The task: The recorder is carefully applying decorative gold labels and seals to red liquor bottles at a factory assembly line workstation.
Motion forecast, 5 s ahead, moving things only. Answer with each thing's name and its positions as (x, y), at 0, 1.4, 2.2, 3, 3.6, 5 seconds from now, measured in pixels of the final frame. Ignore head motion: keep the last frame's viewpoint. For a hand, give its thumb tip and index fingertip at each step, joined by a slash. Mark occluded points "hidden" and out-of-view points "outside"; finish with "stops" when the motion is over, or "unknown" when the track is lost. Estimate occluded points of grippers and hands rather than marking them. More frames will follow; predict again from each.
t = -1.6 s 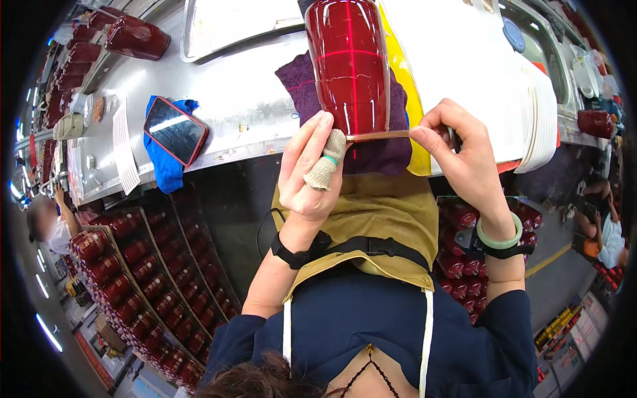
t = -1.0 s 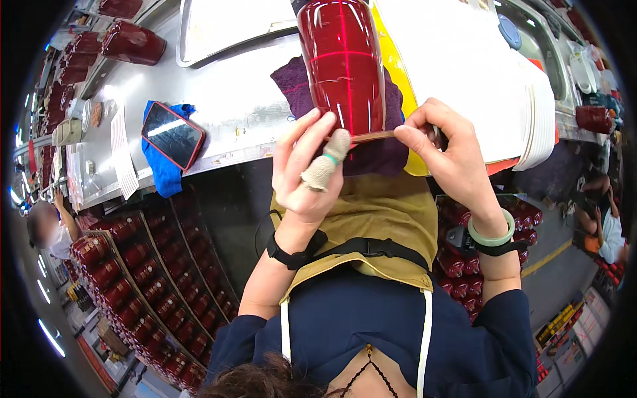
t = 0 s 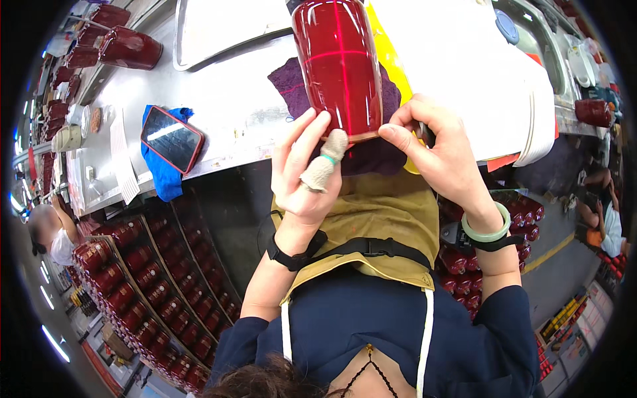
red liquor bottle: (339, 68) (337, 65) (310, 63) (326, 59) (305, 57) (317, 61)
thin gold strip: (363, 136) (351, 137) hidden hidden hidden (331, 119)
dark green squeegee: (422, 132) (407, 127) hidden hidden hidden (451, 131)
left hand: (341, 136)/(330, 122) (333, 135)/(323, 120) (321, 146)/(303, 123) (321, 142)/(335, 121) (309, 136)/(307, 114) (310, 130)/(312, 110)
right hand: (383, 132)/(397, 131) (364, 127)/(380, 129) (350, 114)/(350, 122) (353, 111)/(351, 117) (353, 108)/(349, 112) (454, 123)/(456, 105)

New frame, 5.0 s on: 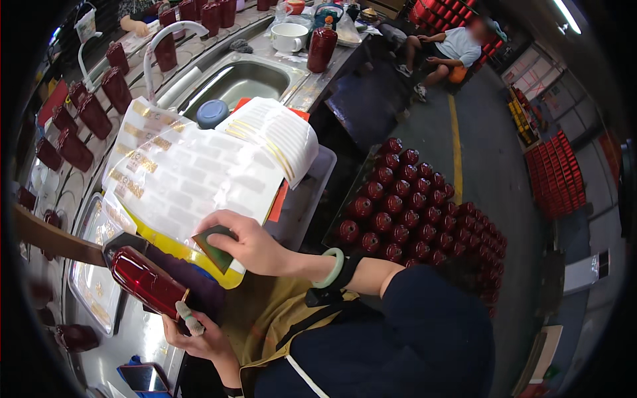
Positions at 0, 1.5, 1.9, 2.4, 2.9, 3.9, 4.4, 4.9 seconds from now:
dark green squeegee: (216, 246) hidden hidden (198, 292) (196, 294) (209, 285) (216, 280) (216, 291)
left hand: (185, 316)/(169, 308) (182, 309)/(148, 295) (179, 308)/(152, 293) (180, 320)/(153, 303) (179, 318)/(146, 304) (182, 314)/(152, 305) (191, 308)/(157, 297) (195, 303)/(160, 295)
right hand: (212, 241)/(203, 231) (191, 291)/(188, 286) (191, 289)/(189, 284) (188, 296)/(187, 290) (187, 296)/(186, 290) (192, 293)/(189, 287) (199, 277)/(197, 273) (202, 279)/(204, 275)

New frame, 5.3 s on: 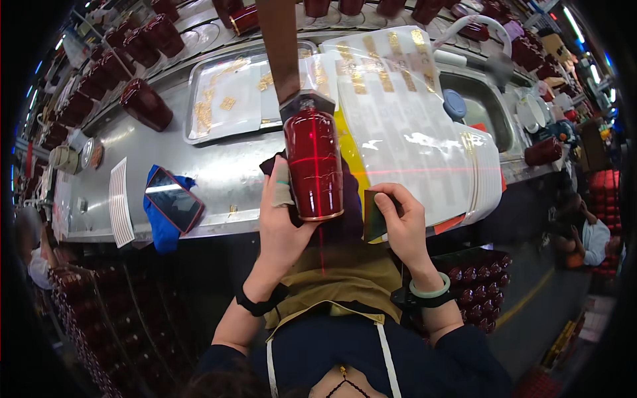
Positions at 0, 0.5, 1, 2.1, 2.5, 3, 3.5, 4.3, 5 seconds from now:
dark green squeegee: (376, 214) (411, 138) (372, 159) (398, 130) (367, 80) hidden hidden hidden hidden
gold character decal: (267, 83) (267, 83) hidden (256, 107) (268, 87) (280, 93) (312, 83) (309, 74) (269, 81)
left hand: (322, 214)/(286, 165) (297, 200)/(266, 147) (258, 90)/(254, 82) (245, 105)/(235, 92) (259, 83)/(254, 83) (273, 85)/(270, 77) (293, 92)/(284, 73) (288, 90)/(285, 76) (255, 88)/(252, 83)
right hand: (378, 195)/(373, 193) (378, 139)/(385, 131) (353, 154)/(357, 149) (376, 121)/(370, 116) (339, 76)/(337, 77) (303, 69)/(307, 74) (322, 71)/(318, 67) (304, 68)/(303, 66) (276, 65)/(278, 70)

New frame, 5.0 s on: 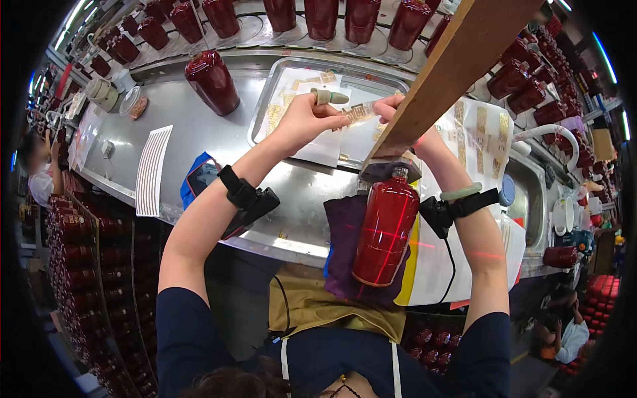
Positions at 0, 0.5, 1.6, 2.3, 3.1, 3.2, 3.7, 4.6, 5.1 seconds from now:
gold character decal: (358, 112) (361, 111) (358, 92) (362, 129) (403, 215) (402, 213) (395, 218) stops
gold character decal: hidden hidden hidden (326, 116) (335, 127) stops
left hand: (346, 119)/(342, 109) (349, 109)/(347, 111) (351, 98)/(344, 99) (322, 132)/(313, 121) (378, 209)/(371, 178) (382, 210)/(373, 179) (397, 235)/(379, 190) (393, 240)/(378, 190) (394, 240)/(378, 191)
right hand: (376, 104)/(373, 107) (377, 102)/(372, 100) (370, 115)/(373, 109) (369, 131)/(373, 124) (414, 245)/(409, 234) (412, 247)/(406, 233) (407, 195)/(411, 182) (400, 192)/(405, 184) (400, 194)/(405, 185)

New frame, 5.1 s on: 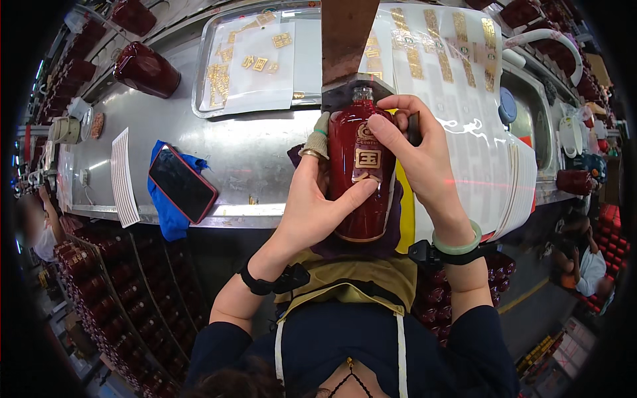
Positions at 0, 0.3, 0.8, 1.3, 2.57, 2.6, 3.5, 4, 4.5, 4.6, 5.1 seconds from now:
dark green squeegee: (413, 129) (422, 137) (416, 160) (416, 161) (423, 152) (423, 150) (365, 99) (421, 169) (410, 162) (421, 142) (406, 150)
left hand: (374, 182)/(344, 125) (357, 160)/(335, 116) unknown
right hand: (369, 123)/(377, 110) (383, 125)/(386, 111) (375, 155)/(392, 117) (374, 157)/(392, 116) (383, 143)/(391, 111) (382, 138)/(388, 112) (384, 115)/(359, 93) (380, 170)/(396, 129) (398, 159)/(405, 120) (424, 134)/(427, 96) (379, 231)/(363, 221)

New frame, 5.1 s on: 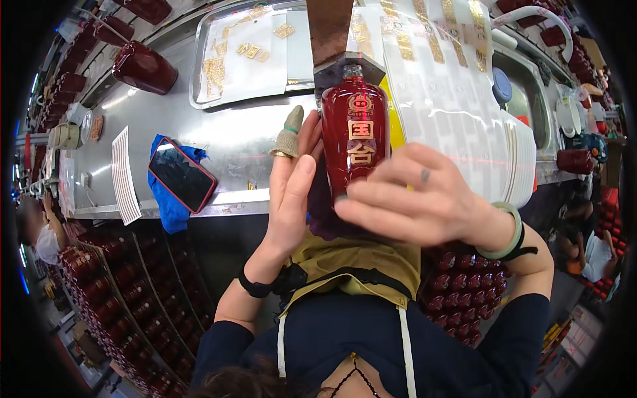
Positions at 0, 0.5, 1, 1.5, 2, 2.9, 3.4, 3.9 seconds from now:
dark green squeegee: (400, 123) (385, 132) (416, 124) (407, 89) (394, 88) (371, 87) (388, 92) (370, 96)
left hand: (308, 158)/(300, 111) (380, 230)/(343, 130) (384, 201)/(351, 135) (371, 142)/(339, 86) (245, 163)/(279, 102) (292, 131)/(318, 94) (387, 190)/(348, 110) (350, 158)/(333, 104)
right hand: (378, 203)/(361, 192) (385, 129)/(393, 101) (419, 117)/(425, 103) (408, 96)/(403, 65) (358, 117)/(349, 105) (385, 81)/(384, 62) (388, 80)/(390, 66) (386, 84)/(377, 62)

